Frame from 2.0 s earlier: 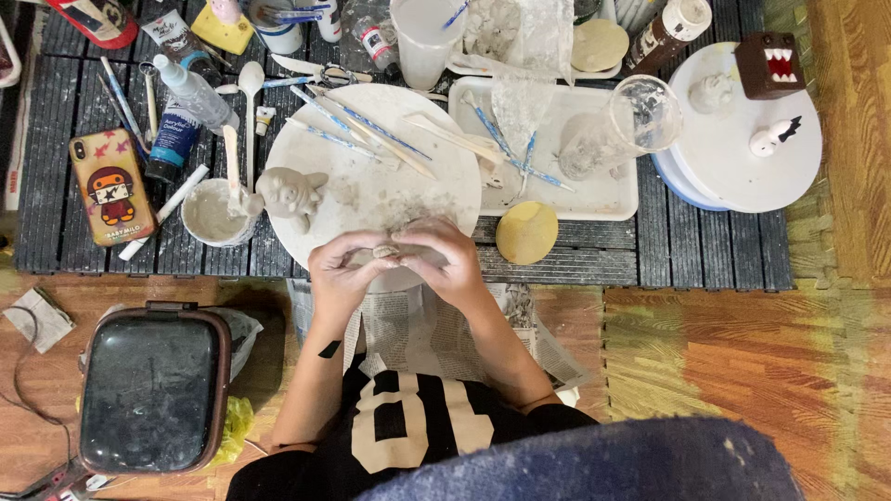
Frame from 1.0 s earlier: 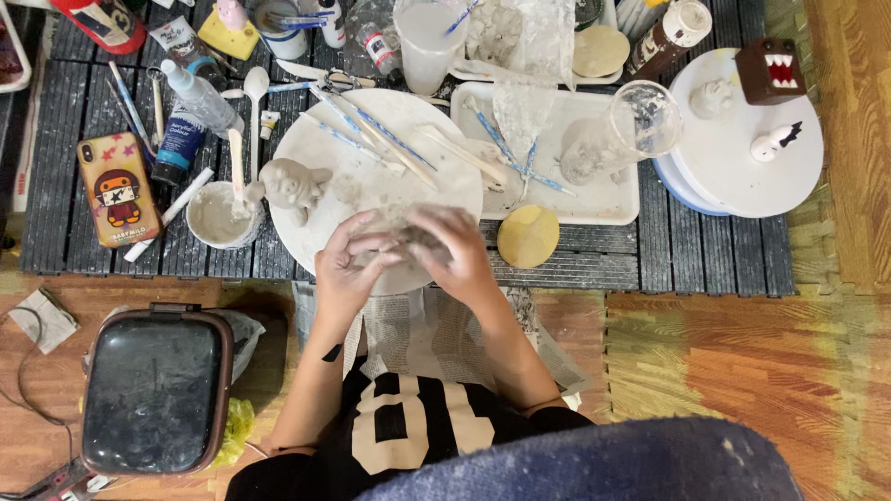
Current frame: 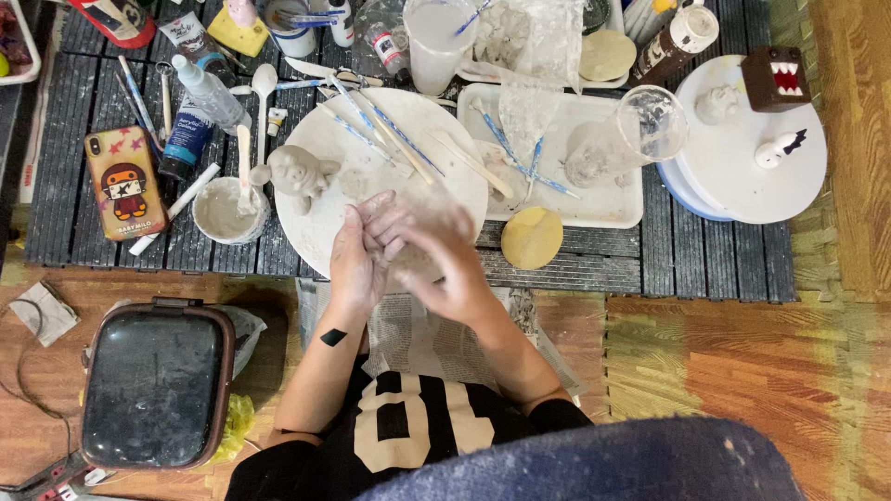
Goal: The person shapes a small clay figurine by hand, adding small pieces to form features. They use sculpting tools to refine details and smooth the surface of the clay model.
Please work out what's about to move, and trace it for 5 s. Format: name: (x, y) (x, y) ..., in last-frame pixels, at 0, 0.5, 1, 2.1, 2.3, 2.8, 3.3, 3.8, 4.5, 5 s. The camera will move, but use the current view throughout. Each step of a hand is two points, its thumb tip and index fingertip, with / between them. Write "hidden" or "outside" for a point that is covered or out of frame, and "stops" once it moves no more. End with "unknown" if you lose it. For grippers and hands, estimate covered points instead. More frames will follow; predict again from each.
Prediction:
small grey clay piece: (386, 250) hidden hidden (401, 232) (433, 225) (431, 242) (423, 252) (427, 252) (433, 257) (428, 261)
left hand: (347, 207)/(393, 192) (353, 246)/(377, 174) (313, 228)/(376, 164) (355, 195)/(412, 173) (389, 219)/(399, 192) (427, 259)/(425, 234) (425, 261)/(419, 235) (425, 262)/(421, 246) (432, 272)/(430, 252) (426, 271)/(426, 249)
right hand: (391, 268)/(396, 221) (395, 258)/(394, 156) (357, 288)/(348, 177) (404, 246)/(405, 224) (436, 236)/(443, 203) (431, 248)/(434, 229) (430, 257)/(425, 245) (425, 259)/(427, 249) (428, 272)/(428, 258) (432, 265)/(433, 257)

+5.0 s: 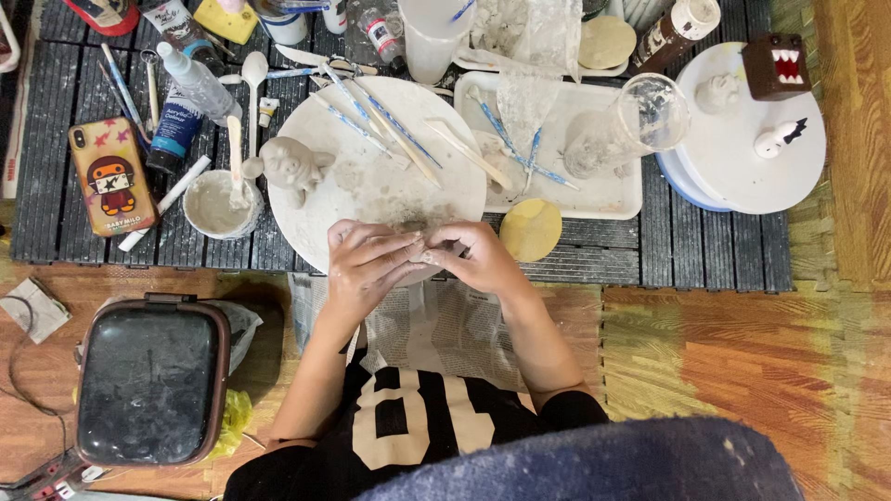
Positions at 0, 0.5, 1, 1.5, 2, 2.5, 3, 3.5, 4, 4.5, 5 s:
small grey clay piece: (422, 253) (421, 250) (427, 253) (426, 255) (427, 257) (426, 258) (421, 255) (419, 254) (421, 260) (425, 255) (353, 143)
left hand: (419, 264)/(419, 242) (421, 266)/(418, 242) (423, 277)/(427, 250) (424, 272)/(423, 248) (427, 273)/(423, 250) (427, 277)/(421, 249) (424, 267)/(421, 251) (419, 272)/(414, 241) (423, 279)/(416, 248) (425, 265)/(420, 249) (267, 185)/(234, 158)
right hand: (425, 257)/(427, 249) (423, 259)/(421, 246) (426, 269)/(425, 253) (430, 268)/(426, 252) (431, 264)/(426, 249) (429, 260)/(424, 247) (433, 255)/(425, 243) (435, 258)/(431, 246) (439, 261)/(434, 249) (432, 258)/(432, 243) (356, 158)/(346, 138)

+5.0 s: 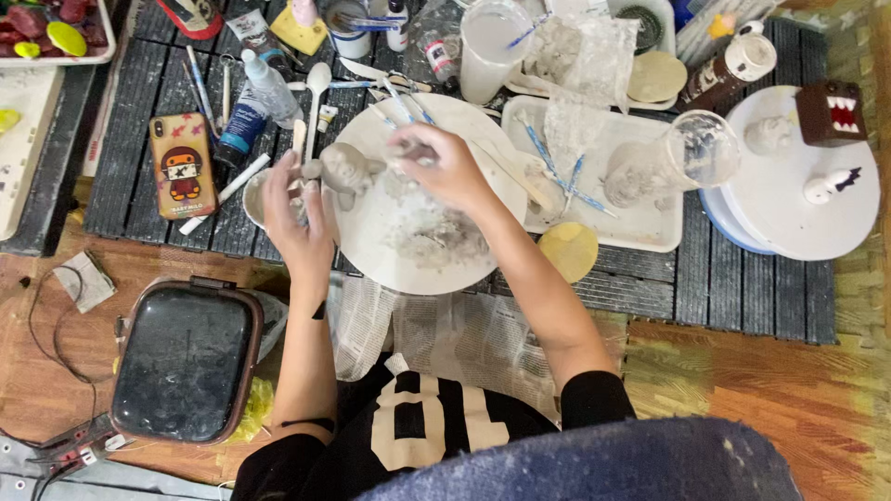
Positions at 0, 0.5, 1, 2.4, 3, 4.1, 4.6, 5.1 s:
small grey clay piece: (397, 150) (364, 104) (357, 115) (355, 118) (351, 116) (400, 114) (450, 183) (439, 191)
small grey clay piece: (312, 168) (314, 125) (309, 117) (311, 131) (305, 137) (311, 160) hidden hidden
left hand: (313, 183)/(286, 155) (323, 139)/(314, 121) (321, 138)/(310, 122) (320, 147)/(304, 125) (310, 151)/(285, 124) (314, 160)/(307, 143) (302, 222)/(296, 213) (435, 267)/(425, 250)
right hand: (398, 165)/(391, 145) (369, 115)/(354, 94) (364, 119)/(350, 99) (361, 117)/(352, 103) (365, 122)/(349, 96) (407, 115)/(393, 98) (455, 192)/(450, 169) (442, 200)/(434, 182)

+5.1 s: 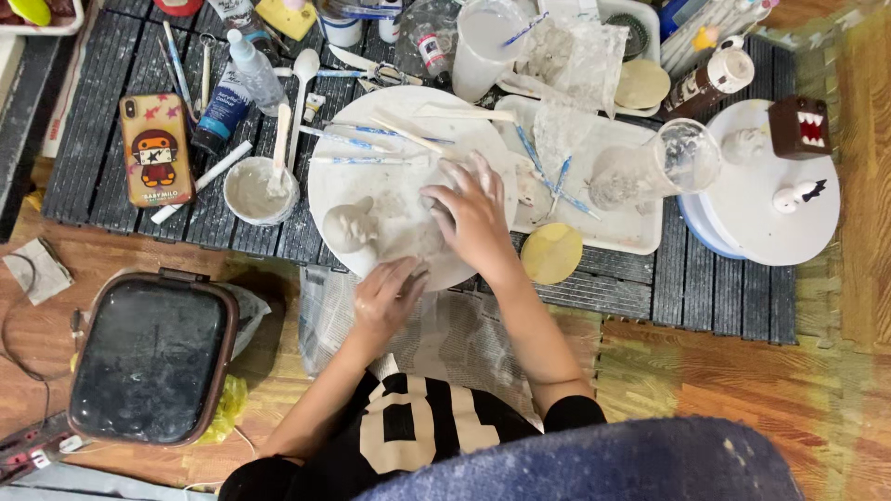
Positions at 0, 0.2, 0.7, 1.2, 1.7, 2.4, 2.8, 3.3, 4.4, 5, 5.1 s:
grey clay figurine: (349, 228) (349, 228) (349, 228) (349, 228) (366, 252) (383, 260) (399, 265) stops
blue and white sculpting tool: (362, 160) (362, 160) (394, 179) (452, 162) (429, 153) (394, 139) stops
blue and white sculpting tool: (351, 141) (351, 141) (351, 141) (351, 141) (351, 141) (479, 270) (456, 308) (447, 307) stops
left hand: (425, 277)/(417, 260) (422, 275)/(415, 261) (380, 279)/(357, 261) (356, 271)/(301, 240) (367, 269)/(342, 226) (406, 288)/(368, 246) (419, 298)/(382, 256) stops
right hand: (434, 210)/(427, 193) (449, 193)/(441, 173) (439, 175)/(434, 164) (441, 188)/(451, 175) (374, 160)/(365, 145) (464, 265)/(475, 259) (436, 310)/(450, 304) (424, 310)/(438, 306) stops

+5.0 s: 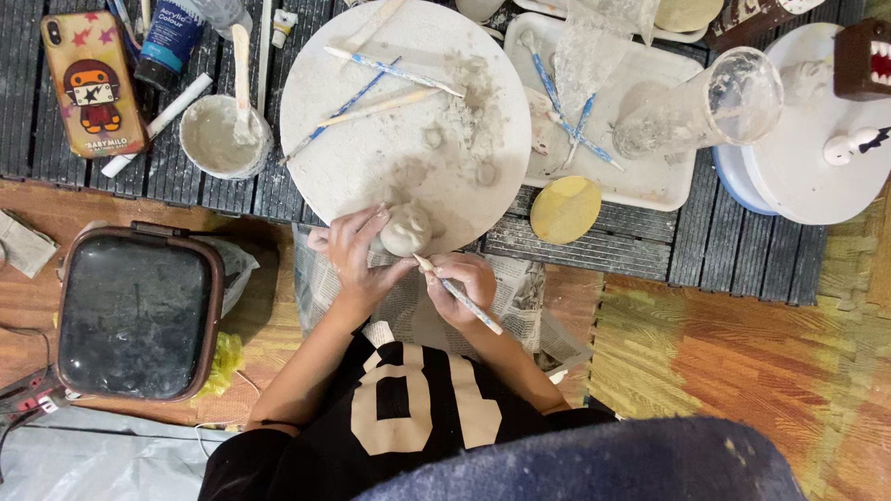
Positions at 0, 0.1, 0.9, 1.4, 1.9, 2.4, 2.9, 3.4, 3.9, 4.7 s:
grey clay figurine: (405, 228) (406, 228) (406, 229) (405, 231) (404, 230) (387, 224) (378, 214) stops
blue and white sculpting tool: (458, 295) (462, 294) (463, 299) (460, 303) (459, 298) (524, 261) (366, 144) stops
thin blue paintbrush: (343, 109) (343, 109) (343, 109) (343, 109) (343, 109) (343, 109) (343, 109) (322, 90) outside outside
left hand: (426, 255)/(384, 212) (426, 255)/(384, 212) (425, 256)/(383, 212) (425, 256)/(383, 212) (424, 258)/(382, 213) (406, 251)/(366, 199) (343, 233)/(335, 185) (322, 154)/(321, 137) (331, 152)/(332, 137) (329, 182)/(324, 156)
right hand: (427, 271)/(443, 269) (430, 270)/(446, 268) (428, 271)/(445, 271) (425, 274)/(440, 275) (427, 272)/(441, 274) (495, 224)/(507, 225) (425, 83)/(407, 54) (340, 81)/(338, 76) outside outside

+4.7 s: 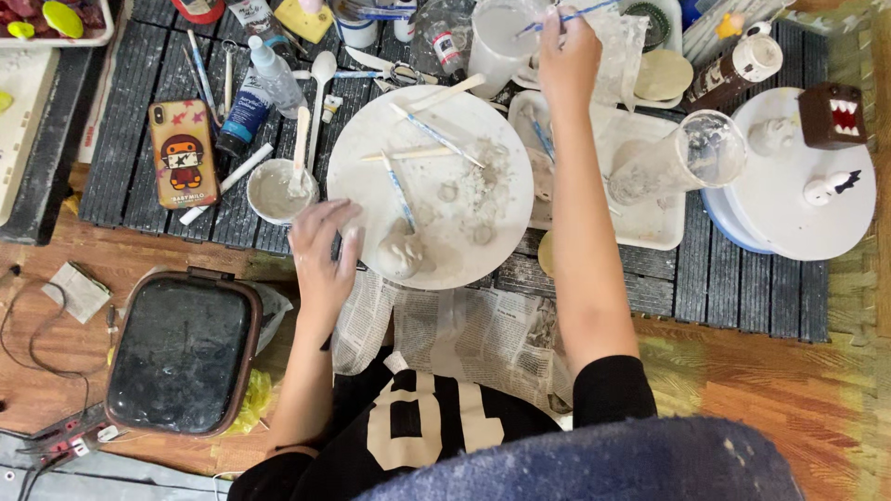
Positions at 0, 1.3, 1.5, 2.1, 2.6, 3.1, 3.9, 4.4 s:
small grey clay piece: (448, 192) (448, 192) (448, 192) (448, 192) (448, 192) (448, 192) (414, 268) (402, 273)
small grey clay piece: (482, 234) (482, 234) (482, 234) (482, 234) (482, 234) (482, 234) (420, 263) (384, 279)
grey clay figurine: (401, 253) (392, 254) (392, 254) (393, 255) (389, 253) (376, 253) stops
thin blue paintbrush: (568, 18) (459, 290) (456, 296) (452, 296) (513, 190) (494, 161) stops
left hand: (357, 233)/(355, 211) (424, 279)/(391, 229) (424, 278)/(390, 229) (421, 278)/(391, 228) (413, 294)/(376, 214) (405, 261)/(393, 222) (417, 301)/(399, 262) (393, 289)/(382, 263)
right hand: (548, 17)/(549, 25) (451, 278)/(455, 278) (450, 289)/(454, 286) (441, 288)/(448, 286) (526, 189)/(520, 172) (454, 202)/(449, 178) (408, 283)/(421, 257) (407, 272)/(410, 251)

